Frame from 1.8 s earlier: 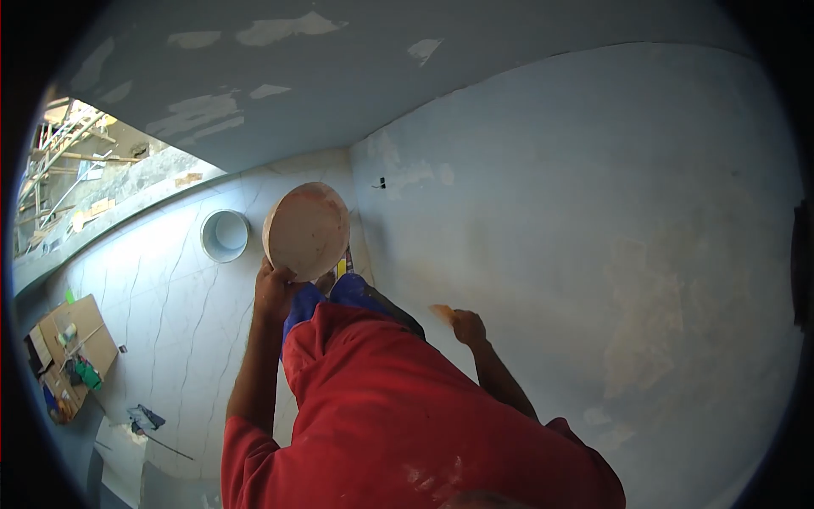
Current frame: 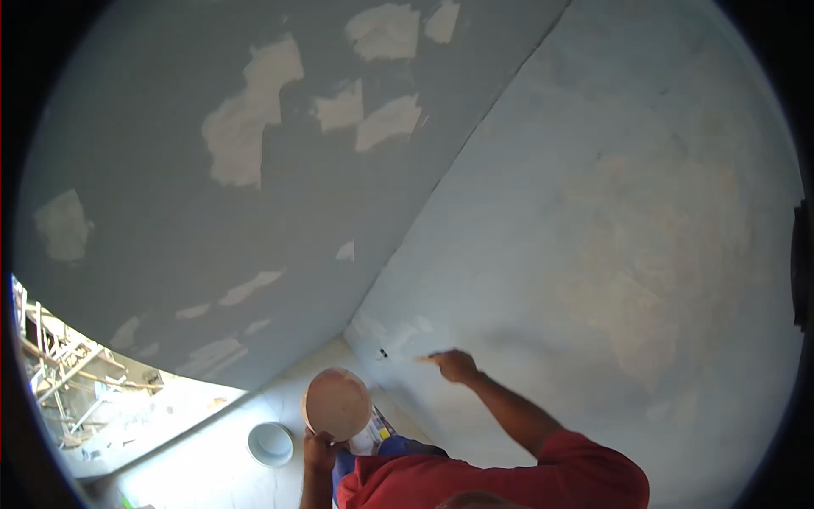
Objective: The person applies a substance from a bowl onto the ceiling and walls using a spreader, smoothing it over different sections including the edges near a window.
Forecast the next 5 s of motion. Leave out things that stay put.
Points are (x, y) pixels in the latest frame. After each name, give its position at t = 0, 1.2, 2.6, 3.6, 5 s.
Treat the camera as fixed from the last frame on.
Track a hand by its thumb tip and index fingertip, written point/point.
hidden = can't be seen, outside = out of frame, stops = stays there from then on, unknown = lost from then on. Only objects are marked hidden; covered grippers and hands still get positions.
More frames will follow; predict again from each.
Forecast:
round putty bowl: (337, 403) (392, 428) (354, 462) (299, 478) (311, 487)
orange plastic spreader: (425, 360) (459, 401) (412, 407) (373, 451) (329, 478)
left hand: (332, 439)/(326, 423) (391, 463)/(380, 441) (366, 496)/(343, 472) outside/(293, 491) outside/(300, 496)
right hand: (441, 364)/(429, 358) (470, 399)/(462, 390) (427, 407)/(413, 394) (386, 456)/(362, 430) (341, 480)/(330, 476)

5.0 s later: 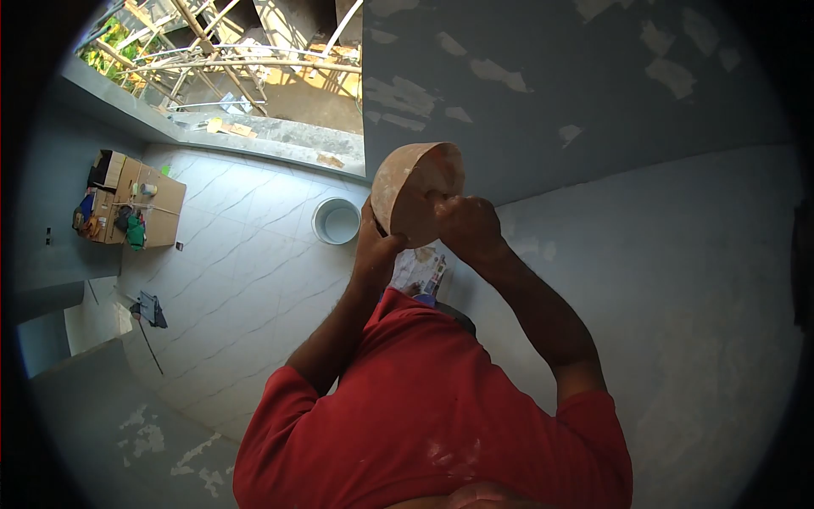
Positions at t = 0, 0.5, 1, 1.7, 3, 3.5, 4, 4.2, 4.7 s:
round putty bowl: (415, 191) (391, 182) (382, 167) (386, 176) (353, 213) (345, 201) (341, 210) (344, 205) (336, 213)
orange plastic spreader: (436, 200) (469, 203) (451, 184) (402, 211) hidden hidden hidden hidden hidden
left hand: (403, 234)/(390, 193) (375, 229)/(366, 190) (368, 217)/(360, 169) (383, 223)/(361, 180) (357, 255)/(335, 229) (345, 239)/(326, 219) (338, 250)/(321, 231) (342, 247)/(325, 225) (337, 248)/(319, 227)
right hand: (442, 210)/(438, 200) (482, 199)/(469, 177) (467, 174)/(457, 156) (425, 206)/(416, 204) unknown

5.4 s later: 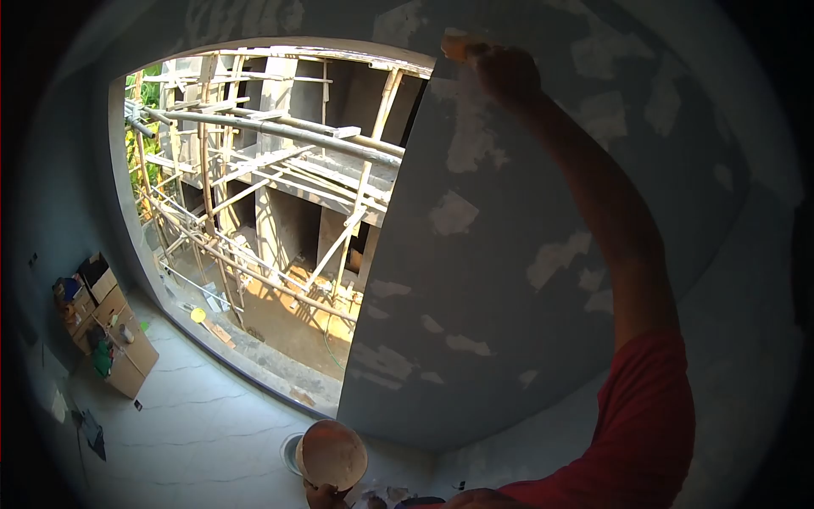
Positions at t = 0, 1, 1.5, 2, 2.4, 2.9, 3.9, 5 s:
orange plastic spreader: (463, 48) (546, 80) (567, 77) (570, 48) (512, 81) (505, 88) (431, 99) (527, 124)
right hand: (481, 61)/(478, 51) (564, 102)/(560, 87) (557, 90)/(560, 77) (581, 73)/(577, 59) (531, 101)/(529, 88) (518, 101)/(523, 89) (448, 112)/(448, 107) (549, 141)/(541, 123)

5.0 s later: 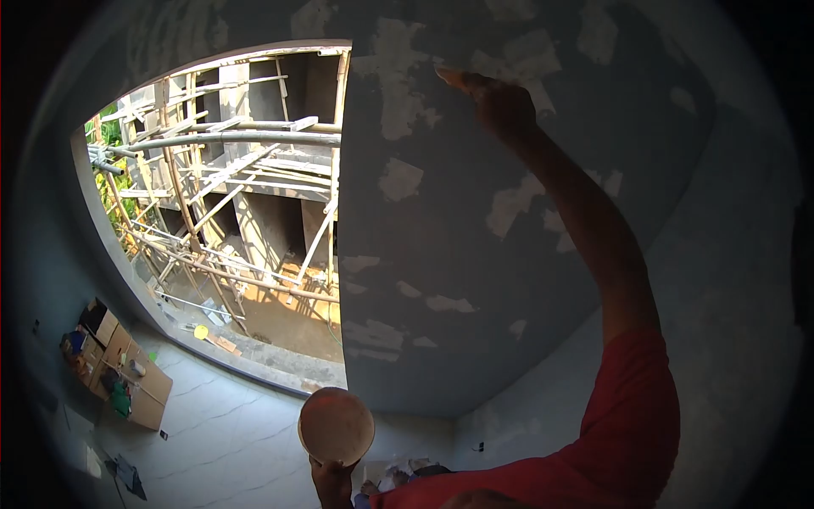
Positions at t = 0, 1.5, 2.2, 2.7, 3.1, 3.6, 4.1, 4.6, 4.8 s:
round putty bowl: (336, 426) (348, 415) (344, 430) (342, 438) (338, 433) (339, 441) (335, 441) (333, 450) (334, 441)
orange plastic spreader: (454, 79) (370, 437) (441, 281) (465, 140) (429, 219) (410, 215) (400, 223) (425, 147) (393, 222)
left hand: (338, 464)/(321, 439) (355, 452)/(323, 423) (346, 467)/(325, 442) (346, 470)/(324, 449) (340, 466)/(321, 445) (341, 472)/(322, 453) stops
right hand: (479, 91)/(468, 75) (391, 435)/(382, 432) (456, 276)/(449, 265) (478, 158)/(476, 140) (440, 228)/(430, 211) (411, 223)/(406, 208) (401, 235)/(392, 216) (433, 161)/(430, 144) (390, 234)/(382, 218)

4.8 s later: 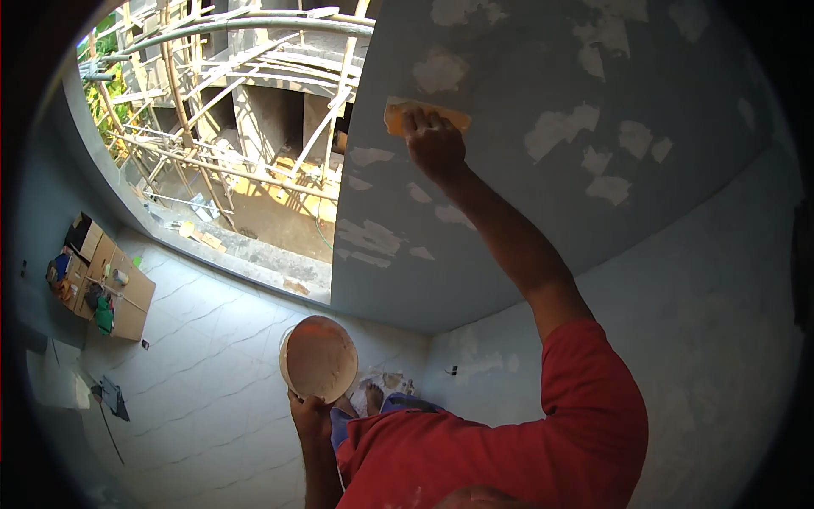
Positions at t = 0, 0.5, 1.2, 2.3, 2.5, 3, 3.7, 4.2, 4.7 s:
round putty bowl: (319, 360) (317, 363) (325, 365) (324, 359) (329, 354) (327, 355) (325, 360) (334, 356) (369, 339)
orange plastic spreader: (424, 117) outside (411, 291) (563, 60) (475, 110) (507, 105) (468, 118) (441, 285) (515, 259)
left hand: (321, 401)/(301, 374) (319, 404)/(299, 375) (322, 404)/(307, 375) (319, 400)/(306, 370) (324, 396)/(313, 364) (324, 396)/(313, 365) (322, 401)/(311, 370) (326, 396)/(317, 365) (356, 377)/(348, 344)
right hand: (418, 130)/(412, 110) (549, 23)/(553, 7) (419, 279)/(416, 275) (561, 83)/(571, 67) (479, 125)/(482, 105) (488, 113)/(506, 91) (455, 127)/(462, 104) (453, 278)/(450, 272) (532, 261)/(523, 248)

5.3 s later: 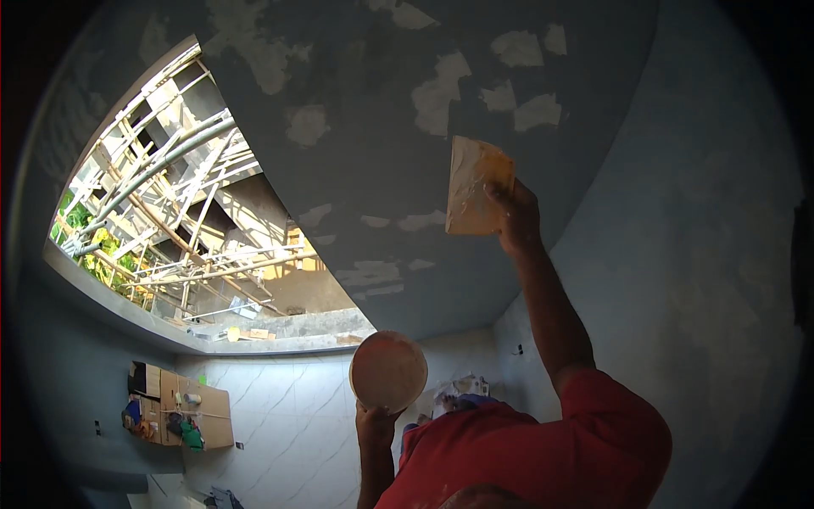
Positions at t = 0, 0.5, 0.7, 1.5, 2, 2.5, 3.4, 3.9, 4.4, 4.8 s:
round putty bowl: (388, 372) (361, 393) (355, 401) (363, 390) (368, 411) (366, 410) (347, 399) (369, 381) (389, 374) (399, 373)
orange plastic spreader: (478, 187) (447, 56) (435, 70) (399, 120) (440, 363) (462, 131) (455, 354) (526, 382) (514, 376) (522, 384)
left hand: (383, 409)/(374, 383) (365, 429)/(354, 405) (361, 434)/(348, 414) (367, 427)/(357, 402) (374, 444)/(360, 422) (373, 445)/(359, 423) (352, 429)/(339, 412) (370, 412)/(362, 393) (393, 404)/(379, 391) (400, 402)/(387, 388)
right hand: (489, 183)/(484, 176) (446, 80)/(449, 56) (425, 86)/(428, 63) (401, 131)/(387, 116) (439, 356)/(437, 351) (466, 140)/(473, 130) (457, 358)/(459, 353) (526, 374)/(529, 374) (516, 367)/(515, 370) (528, 376)/(527, 380)

